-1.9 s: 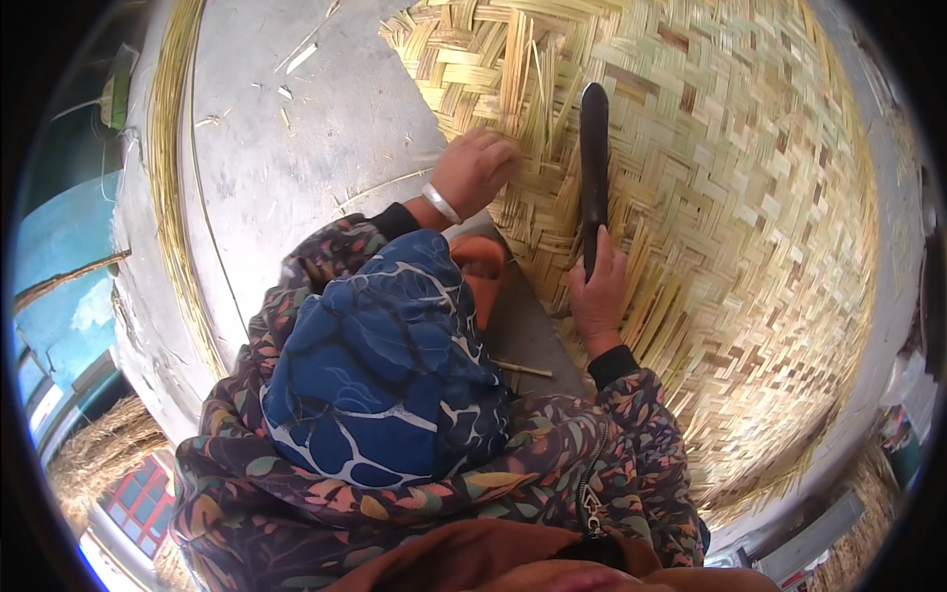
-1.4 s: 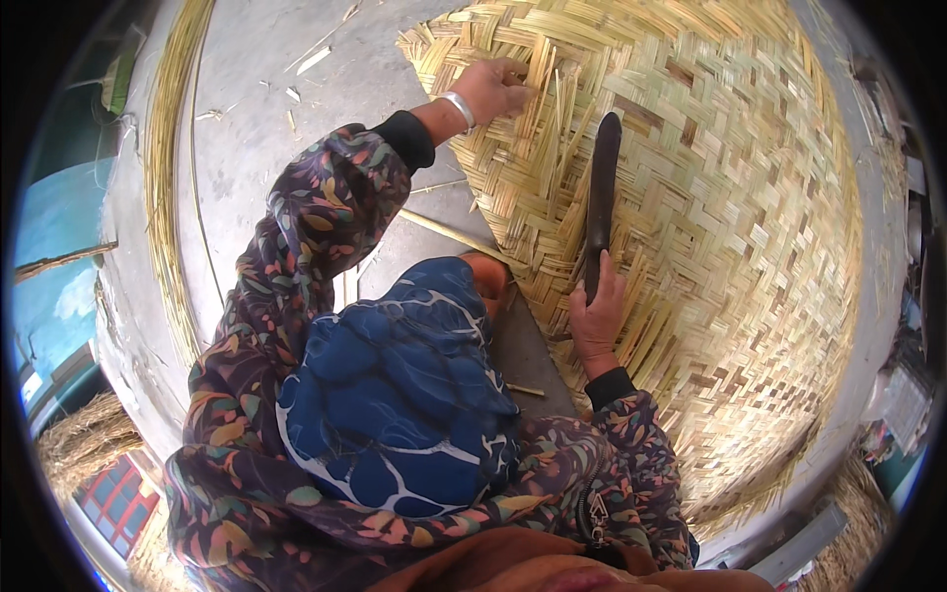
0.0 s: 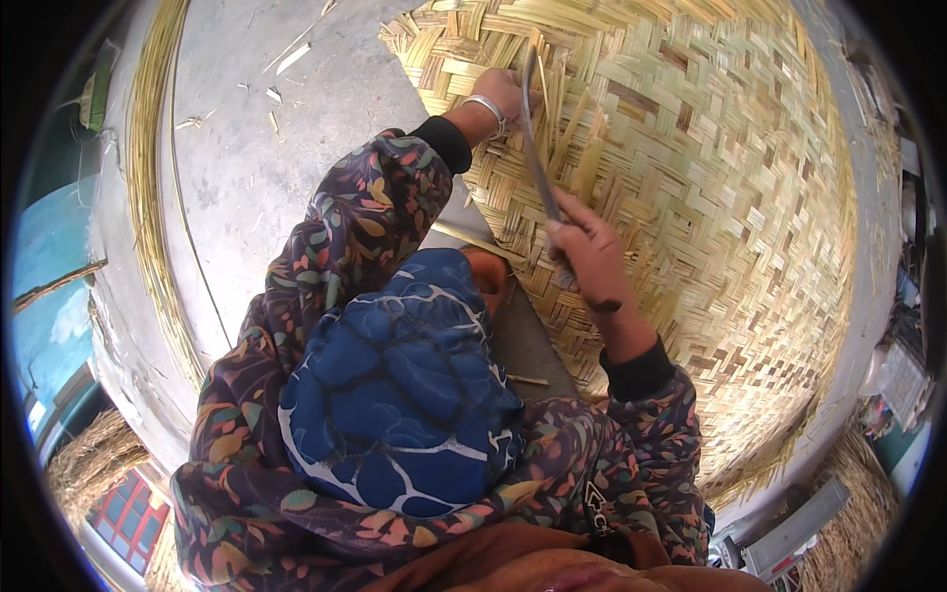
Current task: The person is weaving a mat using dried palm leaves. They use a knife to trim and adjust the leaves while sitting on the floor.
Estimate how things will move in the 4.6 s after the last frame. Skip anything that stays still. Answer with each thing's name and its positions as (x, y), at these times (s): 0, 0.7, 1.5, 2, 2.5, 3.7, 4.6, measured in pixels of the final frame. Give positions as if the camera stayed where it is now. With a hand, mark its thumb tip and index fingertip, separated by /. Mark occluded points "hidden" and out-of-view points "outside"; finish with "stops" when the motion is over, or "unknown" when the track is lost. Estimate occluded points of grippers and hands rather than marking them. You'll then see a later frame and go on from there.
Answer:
long dark knife with hooked handle: (539, 178) (566, 180) (578, 187) (570, 181) (561, 172) (545, 158) (579, 240)
left hand: (541, 96)/(531, 103) (536, 92)/(527, 96) (547, 104)/(542, 104) (538, 98)/(533, 102) (537, 77)/(535, 90) (548, 88)/(535, 96) (548, 87)/(523, 80)
right hand: (549, 229)/(542, 198) (579, 214)/(572, 195) (599, 224)/(581, 199) (577, 218)/(574, 198) (570, 225)/(571, 205) (541, 200)/(552, 187) (611, 324)/(606, 291)

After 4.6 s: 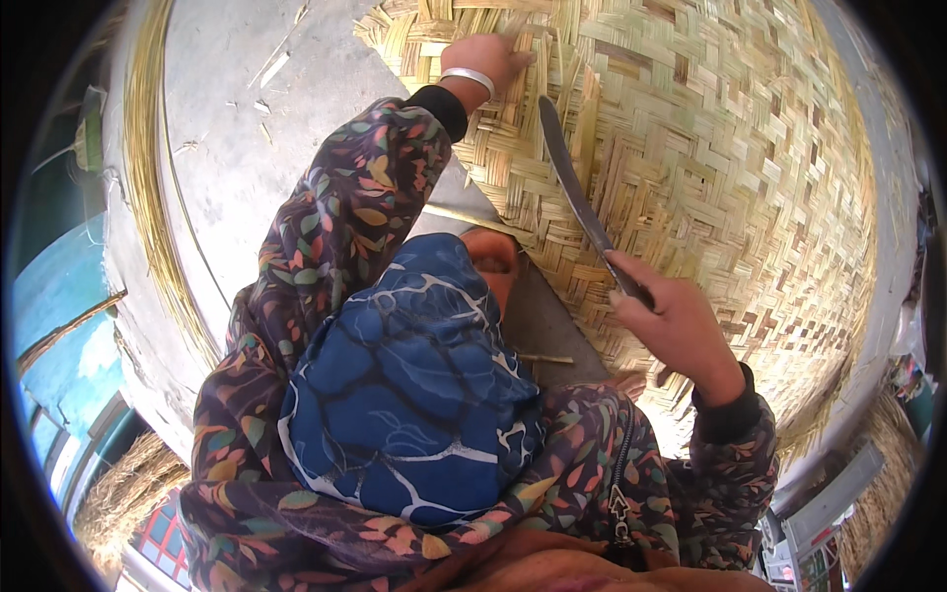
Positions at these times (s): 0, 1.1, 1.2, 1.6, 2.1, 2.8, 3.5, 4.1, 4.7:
long dark knife with hooked handle: (582, 207) (500, 212) (521, 204) (563, 173) (580, 168) (575, 186) (571, 179) (561, 157) (564, 156)
left hand: (532, 55)/(507, 53) (531, 82)/(534, 90) (535, 84)/(536, 91) (541, 91)/(532, 95) (537, 97)/(534, 96) (547, 110)/(542, 99) (537, 85)/(532, 95) (544, 79)/(536, 92) (549, 90)/(518, 83)
right hand: (625, 294)/(618, 259) (554, 306)/(533, 250) (558, 286)/(542, 235) (581, 212)/(567, 187) (598, 204)/(590, 183) (593, 242)/(581, 208) (587, 229)/(587, 207) (557, 199)/(571, 170) (560, 208)/(571, 179)

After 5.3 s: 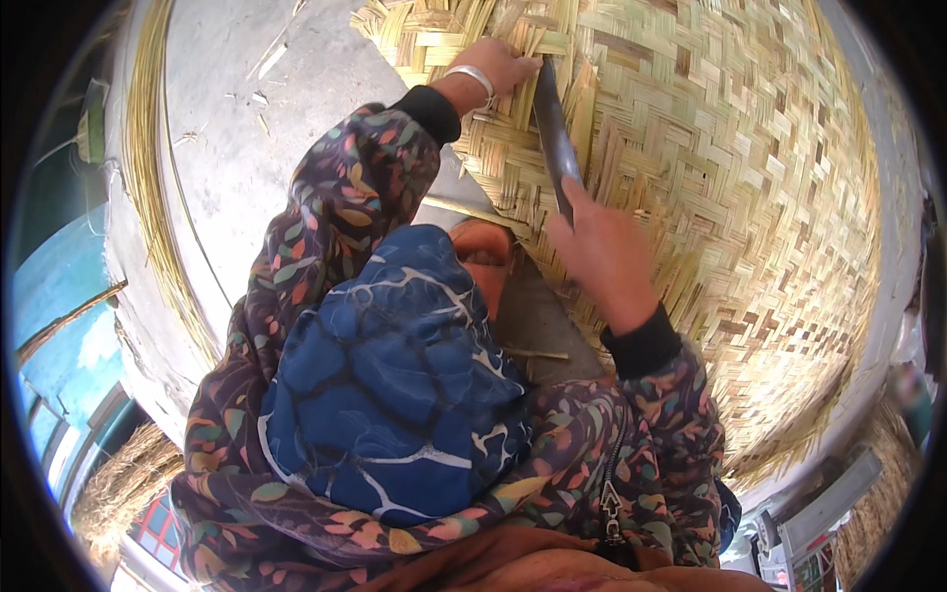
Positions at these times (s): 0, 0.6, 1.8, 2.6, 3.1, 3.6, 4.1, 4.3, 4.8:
long dark knife with hooked handle: (559, 154) (571, 173) (631, 170) (615, 183) (611, 185) (610, 188) (542, 201) (489, 223) (579, 206)
dried palm leaf strip: hidden hidden (557, 98) (542, 102) (547, 108) (536, 103) (542, 100) (537, 101) (532, 102)
left hand: (541, 64)/(514, 74) (537, 60)/(510, 60) (546, 77)/(549, 67) (553, 88)/(566, 100) (528, 93)/(536, 98) (521, 91)/(525, 100) (548, 99)/(531, 101) (546, 99)/(524, 103) (529, 92)/(532, 97)
right hand: (564, 216)/(573, 183) (588, 245)/(597, 218) (653, 259)/(647, 205) (629, 250)/(625, 202) (622, 250)/(618, 201) (619, 255)/(617, 205) (580, 298)/(570, 238) (548, 319)/(531, 264) (606, 261)/(592, 225)

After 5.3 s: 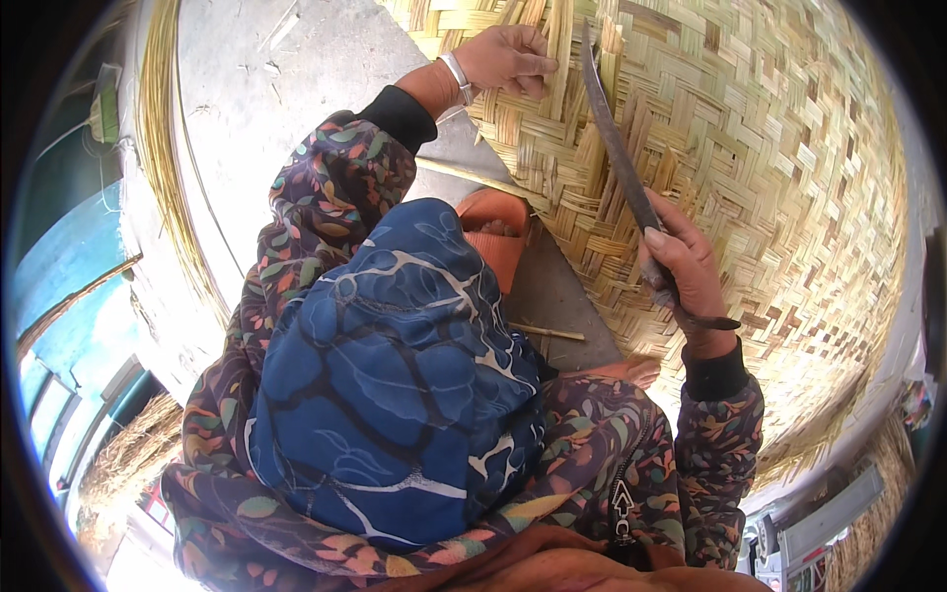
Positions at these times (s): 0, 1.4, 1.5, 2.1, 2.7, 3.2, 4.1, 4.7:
long dark knife with hooked handle: (624, 172) (697, 126) stops
dried palm leaf strip: (559, 62) (558, 82) (559, 83) (564, 88) (564, 88) (566, 91) (574, 77) (570, 53)
left hand: (556, 67)/(544, 67) (568, 84)/(554, 85) (568, 84)/(552, 85) (566, 87)/(561, 88) (572, 93)/(560, 92) (565, 81)/(540, 76) (570, 52)/(573, 61) (586, 51)/(559, 59)
right hand: (652, 234)/(635, 196) (549, 176)/(572, 170) (550, 175)/(572, 169) (567, 167)/(575, 166) (560, 168)/(567, 166) (565, 169)/(577, 165) (694, 169)/(715, 151) (701, 161)/(722, 130)

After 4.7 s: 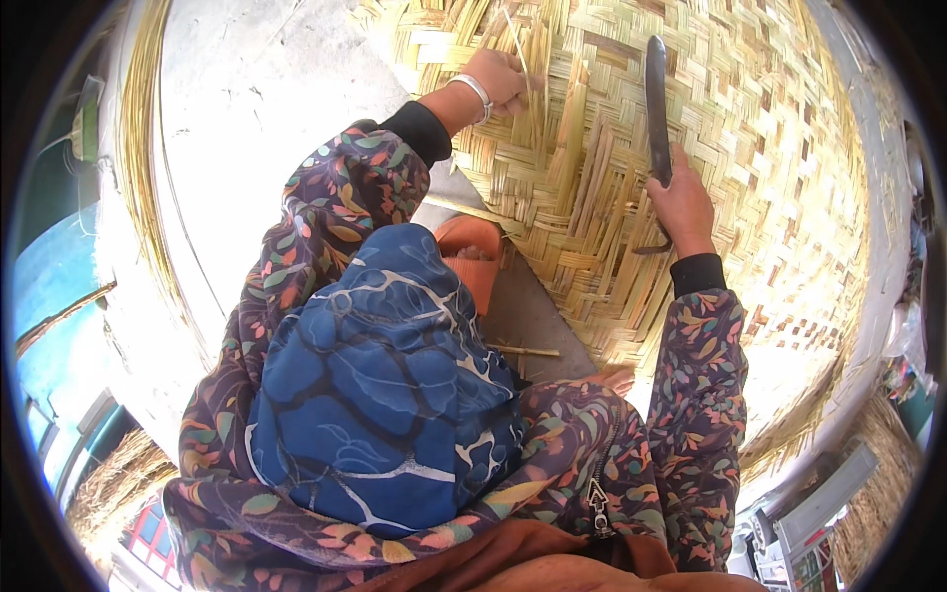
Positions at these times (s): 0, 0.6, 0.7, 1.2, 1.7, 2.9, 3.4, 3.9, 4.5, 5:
long dark knife with hooked handle: (658, 139) (491, 178) (502, 166) (559, 157) (546, 143) (546, 139) (539, 137) (547, 137) (565, 162) (559, 147)
dried palm leaf strip: (534, 83) (530, 84) (527, 83) (521, 77) (528, 84) (526, 90) (520, 89) (526, 100) stops
left hand: (549, 81)/(524, 90) (545, 81)/(524, 91) (541, 79)/(522, 90) (533, 70)/(521, 81) (541, 62)/(526, 80) (537, 81)/(524, 92) (533, 71)/(523, 84) (533, 100)/(511, 95) (530, 89)/(514, 93) (530, 86)/(516, 104)
right hand: (659, 178)/(678, 147) (539, 240)/(516, 183) (536, 216)/(513, 175) (561, 195)/(569, 165) (539, 171)/(550, 141) (538, 174)/(550, 136) (531, 178)/(544, 136) (540, 174)/(554, 136) (572, 212)/(572, 180) (560, 177)/(567, 152)

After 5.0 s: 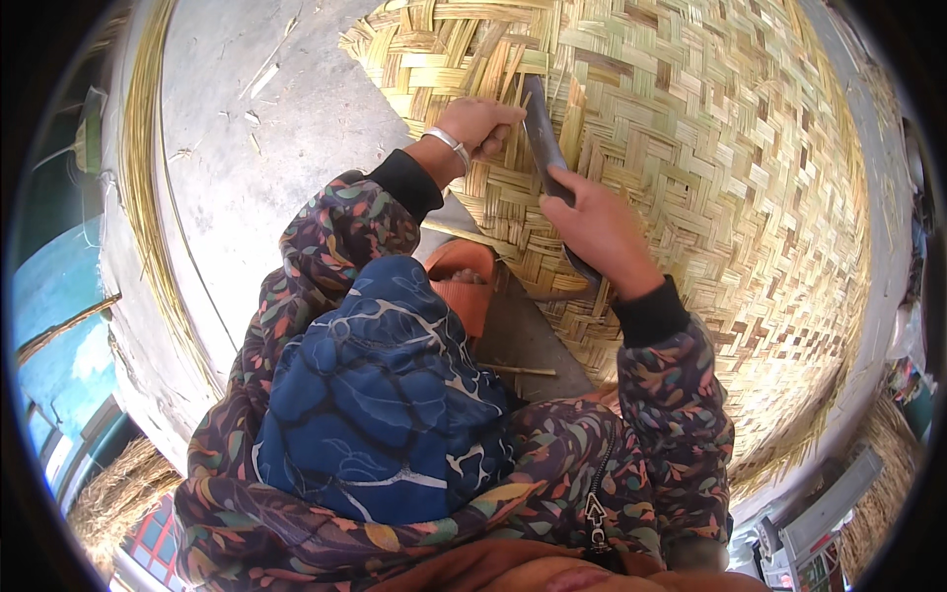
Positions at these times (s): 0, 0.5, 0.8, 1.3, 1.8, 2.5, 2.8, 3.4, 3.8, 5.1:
long dark knife with hooked handle: (552, 169) (549, 157) (563, 181) (630, 190) (623, 201) (592, 179) (599, 167) (603, 169) (613, 204) (576, 199)
dried palm leaf strip: hidden hidden hidden (535, 130) (537, 156) (560, 109) (555, 119) (545, 142) (551, 151) (542, 120)
left hand: (523, 107)/(509, 126) (529, 98)/(500, 98) (527, 110)/(498, 106) (529, 126)/(524, 111) (538, 163)/(528, 158) (567, 74)/(553, 68) (546, 74)/(546, 71) (517, 186)/(521, 183) (546, 145)/(554, 142) (548, 121)/(541, 141)
right hand: (553, 201)/(560, 173) (543, 191)/(555, 158) (565, 233)/(569, 201) (630, 257)/(632, 189) (623, 279)/(627, 206) (622, 246)/(619, 201) (620, 217)/(617, 183) (623, 218)/(619, 184) (627, 277)/(617, 218) (585, 245)/(583, 210)

